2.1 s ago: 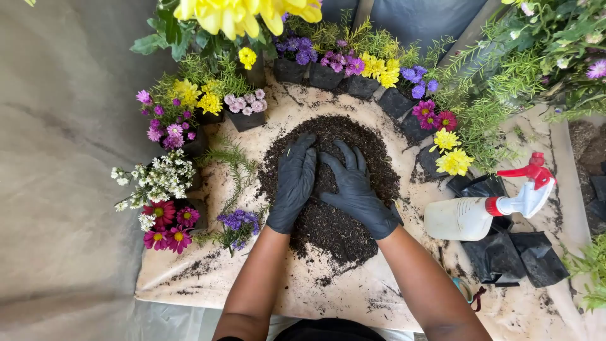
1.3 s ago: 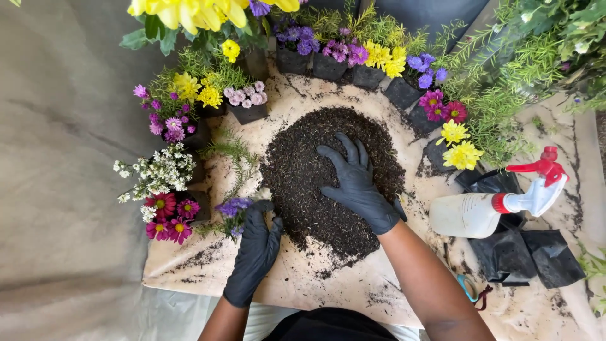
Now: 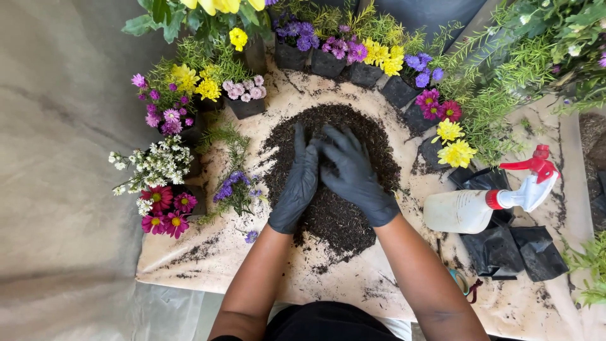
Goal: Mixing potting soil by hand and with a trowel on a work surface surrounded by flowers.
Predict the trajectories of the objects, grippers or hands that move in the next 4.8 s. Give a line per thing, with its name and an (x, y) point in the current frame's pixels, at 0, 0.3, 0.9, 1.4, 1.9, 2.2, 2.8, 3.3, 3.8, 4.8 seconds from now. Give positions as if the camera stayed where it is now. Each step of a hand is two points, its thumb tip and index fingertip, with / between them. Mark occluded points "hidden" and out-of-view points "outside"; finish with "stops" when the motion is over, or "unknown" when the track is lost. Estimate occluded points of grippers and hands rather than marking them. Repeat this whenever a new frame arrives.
left hand: (315, 146)/(300, 120) (275, 182)/(276, 162) (233, 165)/(236, 150) (245, 186)/(252, 167) (268, 172)/(265, 138) (309, 182)/(287, 152) (334, 137)/(314, 121) (319, 135)/(304, 109) (330, 112)/(326, 97) (324, 194)/(332, 140)
right hand: (324, 172)/(311, 143) (312, 171)/(310, 150) (313, 170)/(311, 149) (312, 170)/(311, 147) (313, 170)/(311, 149) (329, 166)/(319, 144) (347, 141)/(361, 118) (371, 146)/(378, 127) (366, 113)/(365, 98) (345, 193)/(339, 150)

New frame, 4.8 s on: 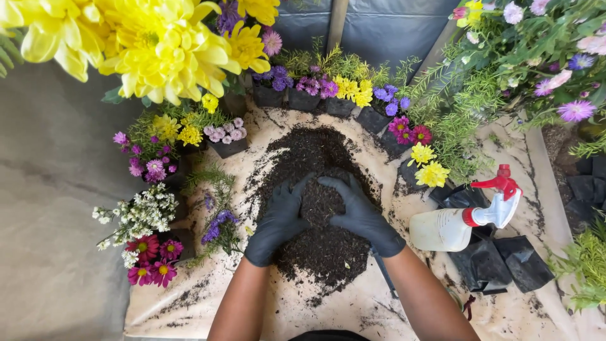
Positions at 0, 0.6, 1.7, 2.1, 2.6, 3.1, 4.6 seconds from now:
black garden trowel: (382, 265) (382, 265) (382, 251) (373, 232) (400, 230) (391, 230) (402, 221)
left hand: (311, 227)/(313, 173) (311, 240)/(312, 182) (302, 221)/(294, 194) (293, 221)/(291, 199) (289, 221)/(285, 198) (297, 216)/(288, 191) (284, 197)/(262, 175)
right hand: (331, 223)/(321, 182) (337, 233)/(323, 189) (380, 259)/(379, 241) (373, 263)/(378, 233) (394, 259)/(406, 233) (390, 251)/(378, 234) (403, 255)/(414, 229)

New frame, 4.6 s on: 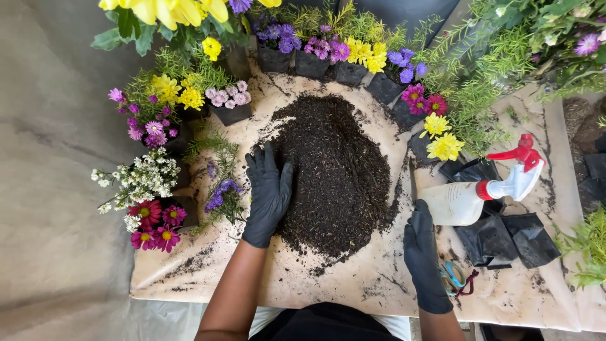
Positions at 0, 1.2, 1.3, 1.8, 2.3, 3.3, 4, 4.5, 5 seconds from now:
pile of dark potting soil: (325, 178) (321, 179) (322, 178) (327, 179) (331, 183) (327, 190) (328, 183) (328, 186) (328, 179)
black garden trowel: (414, 189) (401, 192) stops
left hand: (289, 165)/(266, 142) (293, 158)/(276, 137) (291, 157)/(277, 136) (302, 155)/(302, 136) (320, 112)/(305, 97) (341, 144)/(346, 120) (320, 188)/(296, 161) (338, 233)/(314, 168) (321, 234)/(321, 187)
right hand: (409, 227)/(421, 202) (376, 176)/(388, 154) (377, 169)/(390, 149) (367, 161)/(366, 145) (371, 149)/(374, 132) (340, 149)/(334, 136) (321, 208)/(345, 171) (336, 222)/(345, 181) (344, 229)/(351, 189)

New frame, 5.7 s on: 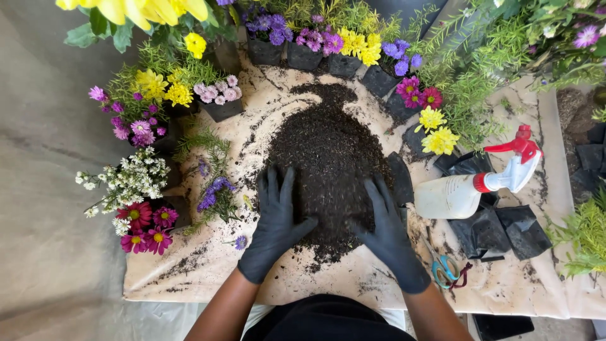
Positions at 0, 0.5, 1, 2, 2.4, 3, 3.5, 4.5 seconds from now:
left hand: (316, 225)/(292, 169) (323, 230)/(322, 185) (318, 214)/(323, 166) (315, 218)/(325, 181) (309, 249)/(309, 189) (322, 217)/(326, 186) (320, 224)/(323, 179) (332, 191)/(337, 151)
right hand: (351, 225)/(365, 180) (329, 223)/(352, 181) (366, 205)/(354, 166) (347, 219)/(338, 186) (352, 252)/(346, 195) (344, 213)/(338, 183) (333, 217)/(345, 176) (346, 189)/(340, 154)

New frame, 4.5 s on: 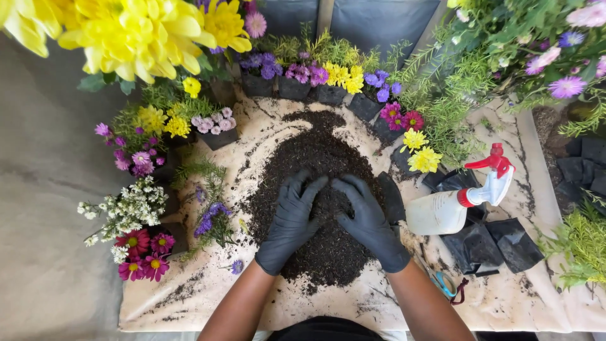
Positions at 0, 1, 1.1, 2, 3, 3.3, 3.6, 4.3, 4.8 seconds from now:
left hand: (324, 215)/(327, 176) (324, 208)/(315, 156) (326, 196)/(315, 159) (325, 212)/(321, 175) (329, 237)/(324, 180) (316, 226)/(321, 188) (322, 232)/(315, 174) (324, 171)/(301, 142) (330, 170)/(326, 152)
right hand: (338, 212)/(330, 179) (322, 193)/(331, 155) (329, 188)/(330, 164) (340, 214)/(328, 177) (331, 228)/(325, 176) (337, 216)/(327, 188) (326, 221)/(327, 169) (337, 159)/(342, 140) (338, 157)/(336, 143)

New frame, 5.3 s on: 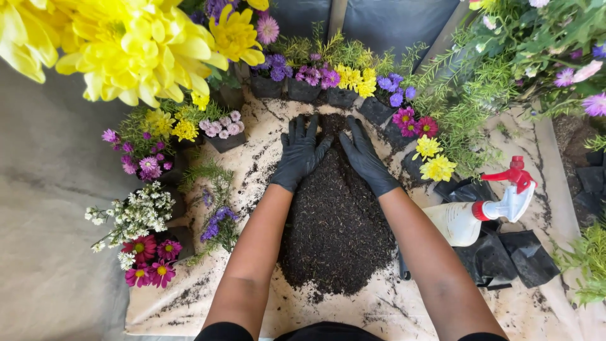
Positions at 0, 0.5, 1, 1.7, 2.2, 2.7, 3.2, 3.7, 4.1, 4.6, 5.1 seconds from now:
left hand: (331, 137)/(316, 114) (334, 143)/(333, 135) (341, 177)/(327, 152) (346, 198)/(334, 165) (347, 199)/(320, 159) (351, 221)/(324, 164) (319, 148)/(316, 142) (330, 133)/(326, 133) (326, 146)/(339, 146) (332, 221)/(338, 164) (338, 203)/(342, 169)
right hand: (341, 134)/(348, 116) (327, 133)/(336, 123) (354, 157)/(341, 156) (308, 131)/(302, 111) (313, 155)/(305, 154) (330, 203)/(309, 186) (353, 152)/(349, 138) (323, 148)/(333, 137) (340, 158)/(335, 140) (342, 216)/(330, 174) (335, 214)/(333, 178)

